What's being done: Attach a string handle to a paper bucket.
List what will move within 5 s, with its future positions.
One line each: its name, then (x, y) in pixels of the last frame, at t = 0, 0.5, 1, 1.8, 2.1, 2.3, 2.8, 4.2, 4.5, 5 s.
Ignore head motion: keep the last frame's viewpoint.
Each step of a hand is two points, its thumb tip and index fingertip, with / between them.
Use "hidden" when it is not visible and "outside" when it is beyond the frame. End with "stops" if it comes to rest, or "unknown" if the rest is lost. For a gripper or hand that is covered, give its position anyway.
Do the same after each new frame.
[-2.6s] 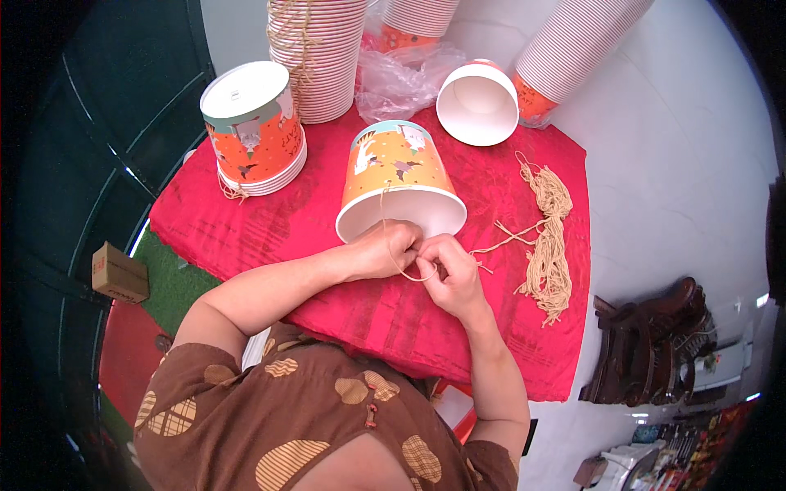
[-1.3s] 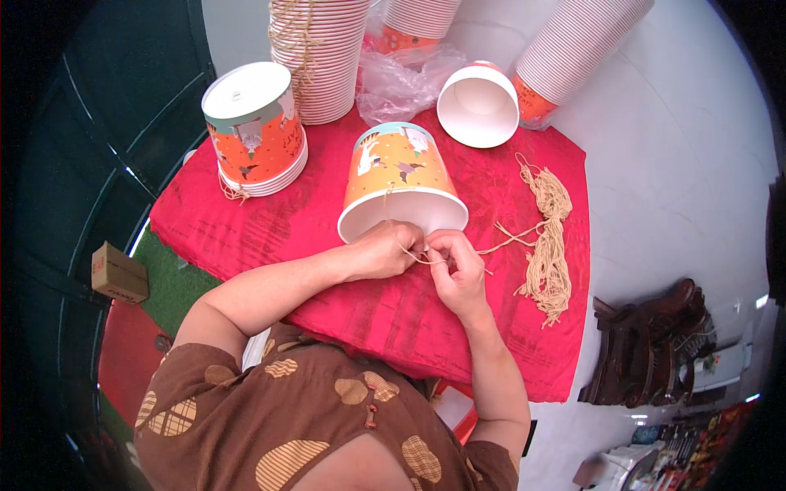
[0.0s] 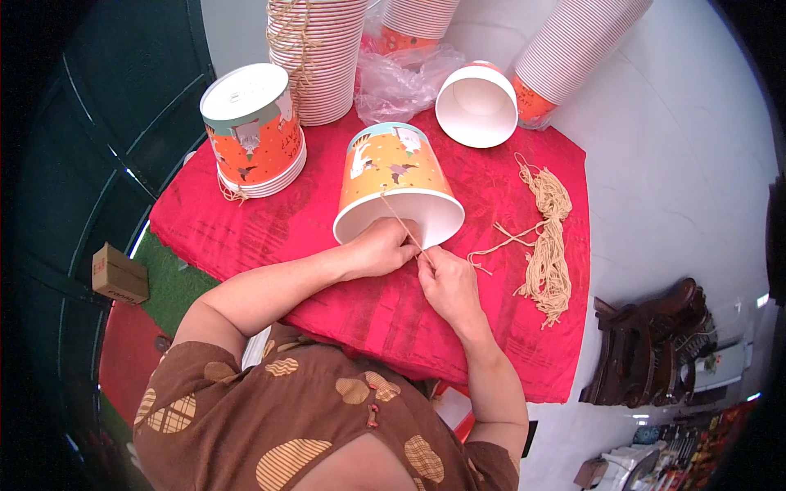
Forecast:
tan twine string handle: (405, 228) (400, 263) (401, 258) (401, 252) (400, 253) (401, 253) (401, 249) (394, 235) (396, 236) (391, 248)
left hand: (414, 250)/(413, 248) (413, 249)/(409, 250) (417, 249)/(416, 250) (416, 245)/(415, 248) (416, 246)/(413, 248) (416, 247)/(413, 249) (417, 246)/(416, 249) (421, 229)/(410, 243) (418, 228)/(409, 243) (411, 247)/(417, 244)
right hand: (423, 260)/(429, 263) (441, 243)/(430, 256) (422, 252)/(421, 244) (427, 256)/(425, 248) (426, 251)/(425, 246) (423, 248)/(424, 241) (427, 247)/(428, 238) (418, 243)/(420, 245) stops

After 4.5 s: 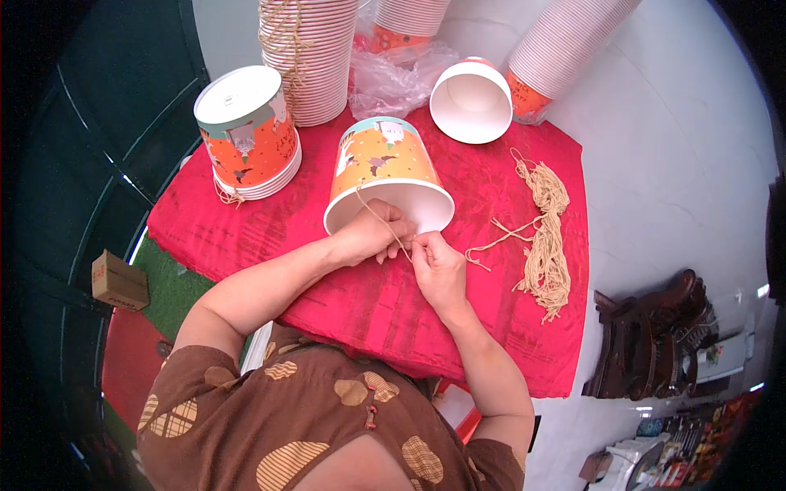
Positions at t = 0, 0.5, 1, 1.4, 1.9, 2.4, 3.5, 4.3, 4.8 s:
left hand: (415, 226)/(407, 241) (409, 245)/(415, 242) (409, 243)/(417, 234) stops

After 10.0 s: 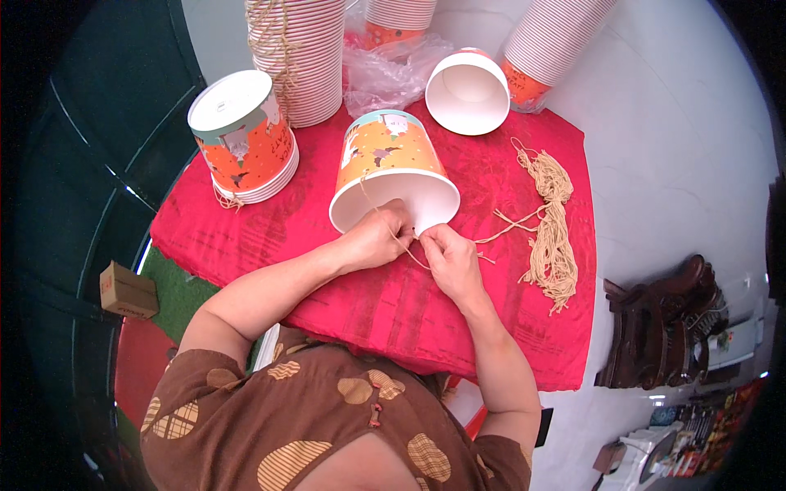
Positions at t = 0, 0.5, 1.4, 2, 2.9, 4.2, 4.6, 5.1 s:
right hand: (425, 237)/(426, 237) (432, 243)/(429, 238) (436, 243)/(431, 237) (427, 243)/(428, 238) (431, 231)/(433, 243) (425, 247)/(442, 253) (434, 238)/(441, 236) (433, 237)/(437, 232)

